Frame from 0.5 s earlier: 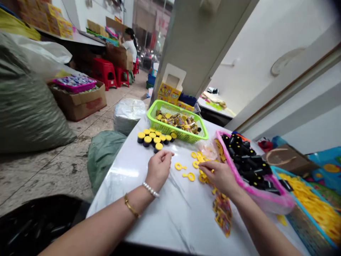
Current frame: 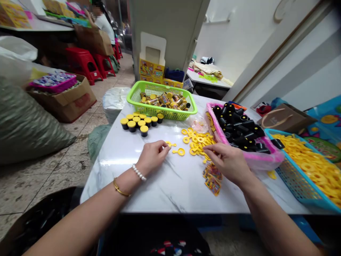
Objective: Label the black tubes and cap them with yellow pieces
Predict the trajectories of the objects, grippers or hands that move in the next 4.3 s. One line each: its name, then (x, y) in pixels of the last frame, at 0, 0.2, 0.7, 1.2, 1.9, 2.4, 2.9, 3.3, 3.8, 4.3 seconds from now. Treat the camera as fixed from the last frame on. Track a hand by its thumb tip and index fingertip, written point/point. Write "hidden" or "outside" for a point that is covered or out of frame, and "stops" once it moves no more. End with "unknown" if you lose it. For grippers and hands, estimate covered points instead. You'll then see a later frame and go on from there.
yellow printed label sleeve: hidden hidden hidden hidden (162, 173) (150, 167) (158, 159) (158, 160) (154, 159) (135, 151)
yellow printed label sleeve: hidden hidden hidden hidden (162, 172) (151, 175) (154, 173) stops
left hand: (171, 149)/(170, 152) (175, 154)/(174, 157) (183, 176)/(181, 175) (182, 196)/(181, 194) (163, 174)/(164, 180) (146, 164)/(149, 166) (153, 162)/(154, 167) (151, 163)/(150, 167) (156, 162)/(156, 163) (134, 146)/(136, 148)
right hand: (207, 153)/(203, 153) (214, 178)/(213, 175) (215, 179)/(213, 180) (215, 183)/(211, 180) (162, 174)/(160, 167) (151, 169)/(152, 172) (162, 154)/(160, 161) (161, 157)/(159, 163) (157, 164)/(157, 167) (142, 134)/(152, 138)

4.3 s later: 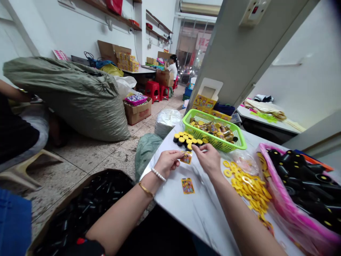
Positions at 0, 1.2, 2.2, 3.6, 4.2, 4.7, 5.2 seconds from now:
black tube with yellow cap: (190, 148) (191, 159) (186, 160) stops
left hand: (187, 154)/(186, 156) (182, 153)/(182, 155) (190, 160)/(189, 157) (191, 159)/(187, 159) (190, 159)/(185, 158) (192, 164)/(187, 159) (192, 162)/(189, 158)
right hand: (194, 147)/(199, 153) (191, 159)/(194, 156) (191, 166)/(192, 156) (188, 161)/(188, 162) (191, 165)/(189, 159) (188, 166)/(188, 163) (188, 165)/(189, 159)

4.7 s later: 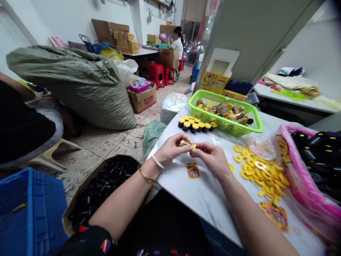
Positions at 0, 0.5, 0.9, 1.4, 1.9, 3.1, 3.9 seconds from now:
black tube with yellow cap: (188, 146) (189, 146) (192, 149) (189, 146) (189, 146) (191, 150) (219, 108)
yellow printed label sleeve: (187, 145) (188, 145) (191, 149) (188, 146) (188, 145) (189, 149) (219, 108)
left hand: (196, 148)/(191, 143) (196, 147)/(193, 142) (194, 141)/(195, 143) (194, 141)/(191, 146) (197, 145)/(193, 152) (194, 139)/(193, 150) (195, 144)/(191, 147)
right hand: (192, 150)/(192, 147) (192, 150)/(193, 143) (197, 149)/(197, 147) (193, 150)/(196, 144) (192, 148)/(195, 147) (195, 149)/(195, 147) (225, 111)/(224, 113)

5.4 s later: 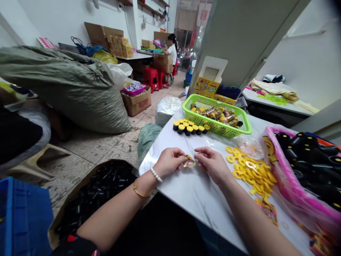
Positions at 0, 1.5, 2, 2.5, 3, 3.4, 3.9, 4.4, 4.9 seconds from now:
black tube with yellow cap: (189, 131) (189, 131) (188, 131) (197, 140) (189, 150) (190, 149) (196, 149) (207, 136) (199, 143)
yellow printed label sleeve: (189, 161) (196, 158) (178, 148) (178, 148) (179, 148) (182, 149) (189, 149) (207, 136) (198, 142)
left hand: (189, 160)/(188, 160) (197, 155)/(195, 161) (177, 144)/(177, 147) (178, 146)/(179, 146) (179, 145)/(179, 146) (182, 146)/(181, 149) (183, 144)/(179, 142) (207, 140)/(206, 137) (205, 149)/(204, 144)
right hand: (194, 153)/(194, 152) (200, 153)/(197, 163) (187, 133)/(185, 133) (202, 139)/(197, 138) (191, 152)/(191, 143) (193, 148)/(194, 144) (192, 149)/(196, 144) (209, 143)/(208, 133) (203, 149)/(203, 149)

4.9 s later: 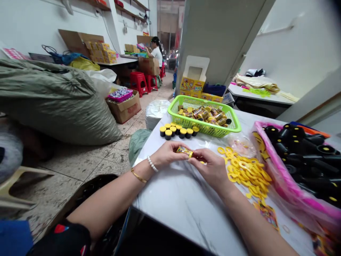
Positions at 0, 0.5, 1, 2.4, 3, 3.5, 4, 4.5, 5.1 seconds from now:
black tube with yellow cap: (185, 152) (184, 153) (184, 159) (186, 152) (186, 157) (184, 160) (184, 157) (188, 152) (187, 155)
yellow printed label sleeve: (184, 151) (185, 153) (187, 159) (186, 152) (187, 156) (185, 160) (185, 157) (188, 150) (187, 153)
left hand: (192, 159)/(192, 152) (190, 151)/(187, 151) (188, 154)/(188, 157) (191, 153)/(188, 154) (190, 156)/(190, 157) (190, 152)/(190, 161) (191, 149)/(189, 159) (193, 153)/(191, 152) (194, 157)/(188, 159)
right hand: (190, 158)/(191, 157) (189, 161)/(188, 146) (192, 157)/(192, 149) (191, 159)/(192, 150) (193, 158)/(195, 157) (194, 160)/(192, 157) (186, 161)/(189, 152) (192, 155)/(193, 148) (192, 156)/(192, 154)

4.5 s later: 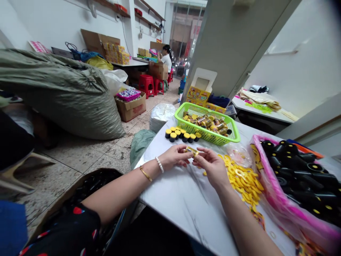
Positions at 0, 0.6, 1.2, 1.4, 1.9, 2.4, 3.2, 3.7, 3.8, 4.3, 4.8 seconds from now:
black tube with yellow cap: (173, 137) (173, 137) (173, 137) (173, 137) (173, 137) (173, 136) (182, 143) (205, 184) stops
yellow printed label sleeve: hidden hidden hidden hidden hidden hidden (254, 228) (232, 206) (213, 207) (209, 212) (208, 215)
yellow plastic ring wand: hidden hidden (200, 165) (200, 165) (187, 172) (190, 173) stops
left hand: (196, 154)/(194, 154) (197, 157)/(191, 159) (181, 141)/(178, 141) (185, 147)/(181, 148) (177, 141)/(175, 136) (177, 141)/(175, 135) (185, 145)/(182, 136) (220, 206)/(210, 197) (223, 218)/(215, 216) (203, 204)/(202, 217) (205, 208)/(203, 217)

